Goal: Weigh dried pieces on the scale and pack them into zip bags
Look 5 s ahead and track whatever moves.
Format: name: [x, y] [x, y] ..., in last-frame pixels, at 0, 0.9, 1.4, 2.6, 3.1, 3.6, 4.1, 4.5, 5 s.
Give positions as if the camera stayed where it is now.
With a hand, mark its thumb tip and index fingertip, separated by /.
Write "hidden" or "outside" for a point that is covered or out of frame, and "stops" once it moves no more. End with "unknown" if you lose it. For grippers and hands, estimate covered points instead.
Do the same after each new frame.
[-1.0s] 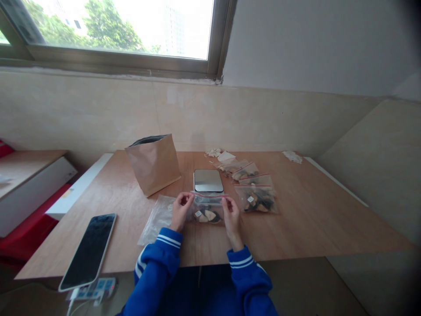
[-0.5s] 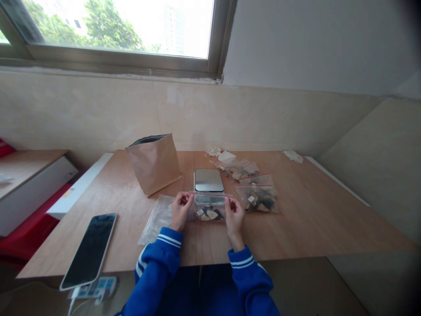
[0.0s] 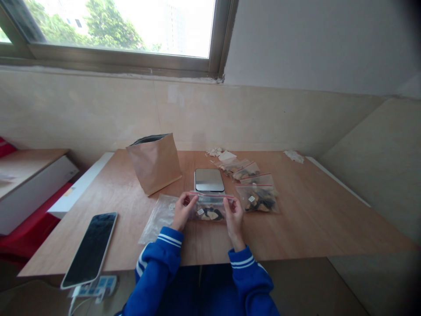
left hand: [197, 196]/[196, 197] [196, 196]/[194, 198] [199, 198]/[198, 198] [201, 200]/[200, 201] [201, 201]/[200, 203] [207, 205]/[207, 206] [206, 205]/[206, 208] [202, 202]/[205, 204] [196, 195]/[200, 199]
right hand: [226, 199]/[226, 198] [223, 200]/[223, 199] [222, 200]/[221, 199] [216, 203]/[215, 202] [215, 203]/[214, 204] [222, 201]/[224, 191] [211, 203]/[209, 208] [210, 200]/[207, 205] [214, 198]/[209, 200]

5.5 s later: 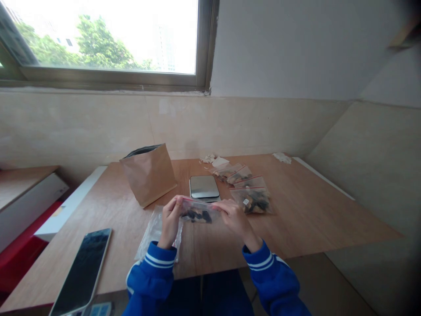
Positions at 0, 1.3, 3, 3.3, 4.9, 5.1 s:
filled clear zip bag: [199, 212] [256, 208] [248, 208] stops
brown paper pouch with red label: [149, 175] [161, 189] [176, 190] stops
left hand: [183, 196]/[191, 203] [149, 187]/[143, 187] [173, 201]/[172, 203] [169, 199]/[168, 201] [164, 196]/[163, 196] [169, 205]/[168, 206]
right hand: [217, 205]/[208, 206] [231, 197]/[231, 185] unknown

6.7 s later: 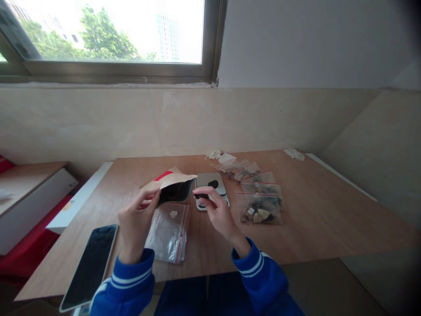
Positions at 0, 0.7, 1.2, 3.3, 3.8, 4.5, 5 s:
small bunch of tan and dark dried pieces: [201, 196] [208, 185] stops
handful of dried slices: hidden hidden hidden hidden [197, 190] [211, 176] [221, 182]
left hand: [161, 194]/[159, 193] [156, 194]/[154, 194] [158, 197]/[155, 195] [171, 214]/[169, 211] [164, 206]/[161, 205] stops
right hand: [201, 197]/[194, 194] [212, 185]/[204, 176] [216, 175]/[216, 171] unknown

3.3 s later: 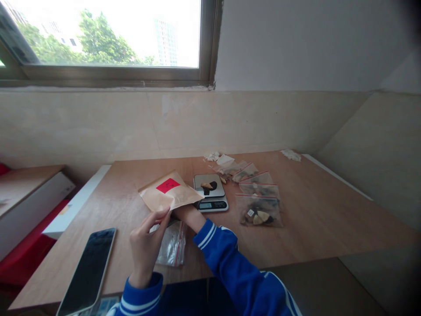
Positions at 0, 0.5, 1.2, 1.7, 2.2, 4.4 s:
handful of dried slices: hidden [195, 195] [210, 179] [219, 185] [220, 189] [220, 189]
left hand: [169, 216]/[167, 213] [163, 208]/[159, 207] [160, 209]/[157, 205] [161, 211]/[158, 207] [163, 211]/[160, 208] [165, 216]/[161, 213]

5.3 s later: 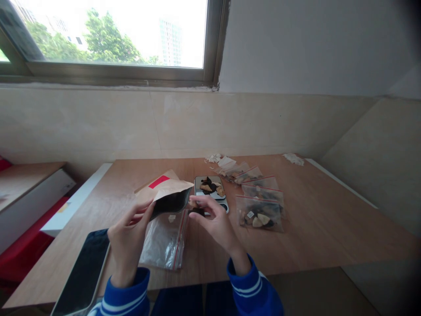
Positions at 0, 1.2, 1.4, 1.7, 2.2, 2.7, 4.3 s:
brown paper pouch with red label: [166, 190] [164, 191] [164, 191] [165, 192] [165, 190] [164, 191] [164, 175]
handful of dried slices: [197, 208] [215, 178] [217, 178] [215, 174] [215, 176] [217, 180] [217, 183]
left hand: [155, 206]/[150, 204] [151, 207]/[148, 205] [150, 207]/[147, 205] [151, 208]/[148, 206] [151, 208]/[146, 206] [145, 208]/[141, 206] unknown
right hand: [192, 212]/[192, 197] [217, 173]/[214, 172] [221, 174]/[217, 173] [218, 171]/[214, 171] [213, 174]/[210, 174] [217, 175]/[216, 176] [250, 232]/[243, 223]

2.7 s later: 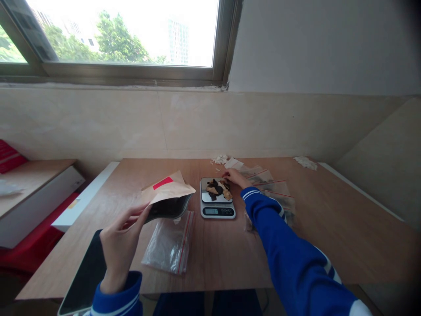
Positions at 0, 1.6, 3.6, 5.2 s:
brown paper pouch with red label: [169, 192] [170, 175] [181, 200] [163, 200]
right hand: [223, 177]/[222, 178] [258, 239]/[250, 228] [188, 242]/[178, 229] [166, 224]/[159, 225]

